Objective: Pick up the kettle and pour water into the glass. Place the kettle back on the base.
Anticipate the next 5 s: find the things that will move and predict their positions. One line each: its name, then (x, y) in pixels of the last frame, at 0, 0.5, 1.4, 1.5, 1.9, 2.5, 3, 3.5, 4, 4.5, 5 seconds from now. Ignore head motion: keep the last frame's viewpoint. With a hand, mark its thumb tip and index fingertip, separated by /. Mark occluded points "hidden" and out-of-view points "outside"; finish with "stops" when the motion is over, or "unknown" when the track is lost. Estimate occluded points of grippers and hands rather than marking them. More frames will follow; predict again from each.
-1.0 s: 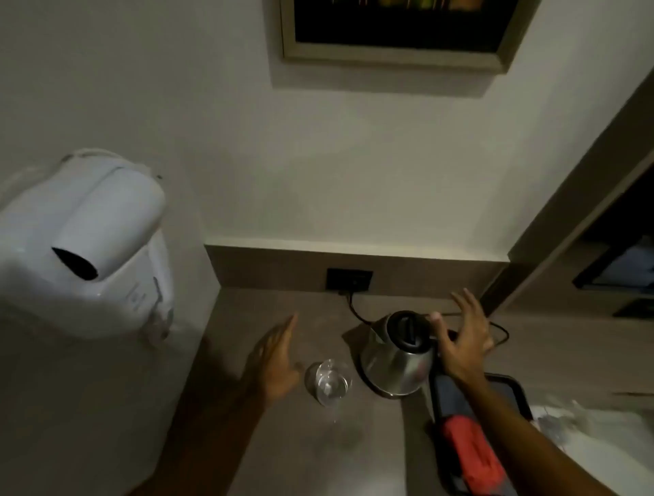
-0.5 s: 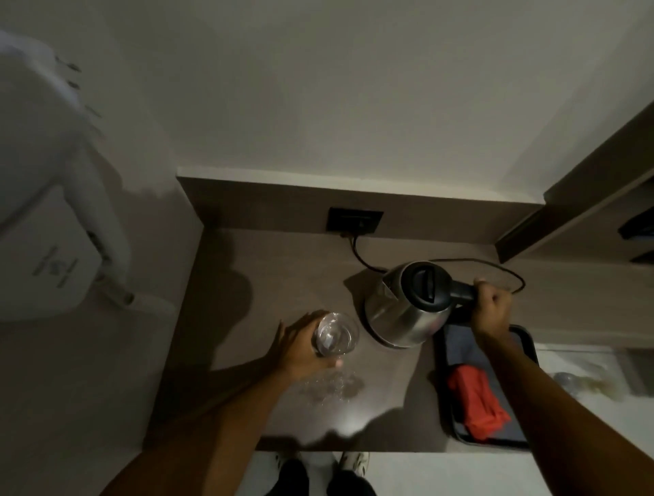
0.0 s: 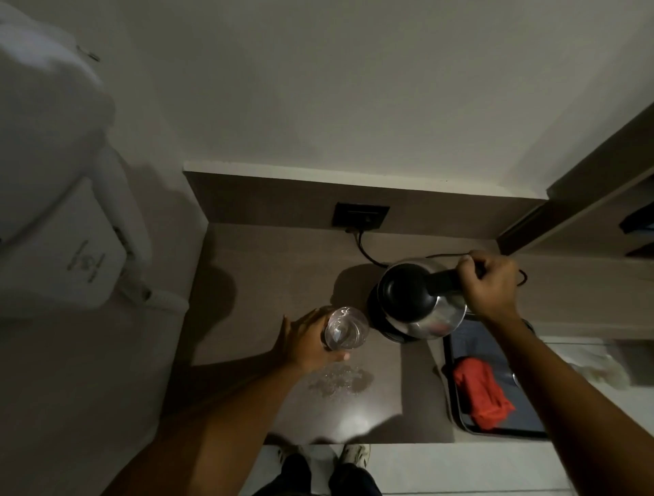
steel electric kettle with black lid and handle: (421, 300) (421, 306) (438, 297) (440, 297) (442, 296) (437, 296) (433, 299) (415, 304) (416, 295) stops
right hand: (460, 256)/(457, 277) (436, 265)/(447, 287) (444, 243)/(470, 268) (442, 242)/(469, 266) (440, 237)/(467, 263) (430, 239)/(461, 261) (422, 240)/(453, 263) (443, 258)/(454, 279) (481, 263)/(473, 283) (484, 271)/(469, 283) (486, 274)/(475, 286)

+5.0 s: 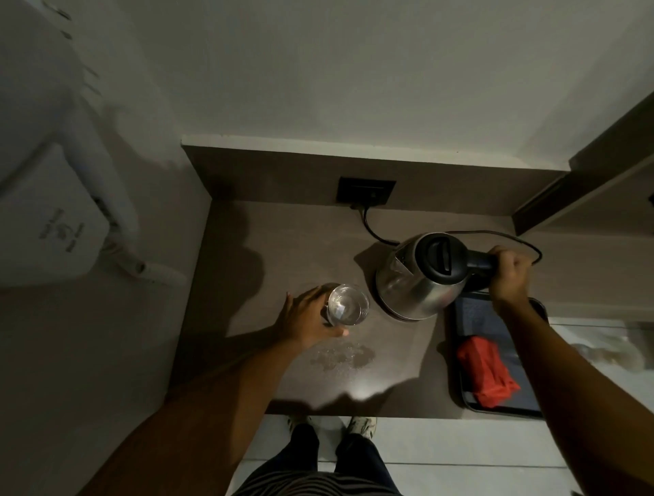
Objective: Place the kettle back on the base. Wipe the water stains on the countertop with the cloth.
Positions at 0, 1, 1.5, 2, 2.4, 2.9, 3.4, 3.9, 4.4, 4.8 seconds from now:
red cloth: (487, 370) (471, 347) (377, 343) (358, 345) (280, 377) (355, 351) (386, 356) (285, 385) (368, 352) (287, 411)
left hand: (350, 331)/(336, 286) (294, 344)/(287, 309) (283, 343)/(283, 317) (273, 337)/(276, 316) (271, 338)/(276, 317) (275, 339)/(277, 316) (281, 342)/(276, 316) (274, 340)/(275, 319) (281, 341)/(276, 316) (279, 343)/(276, 319)
right hand: (495, 251)/(483, 264) (468, 349)/(479, 351) (369, 353)/(396, 341) (364, 364)/(381, 342) (283, 412)/(294, 373) (351, 369)/(375, 349) (394, 367)/(407, 345) (297, 401)/(299, 368) (367, 369)/(392, 349) (281, 423)/(292, 397)

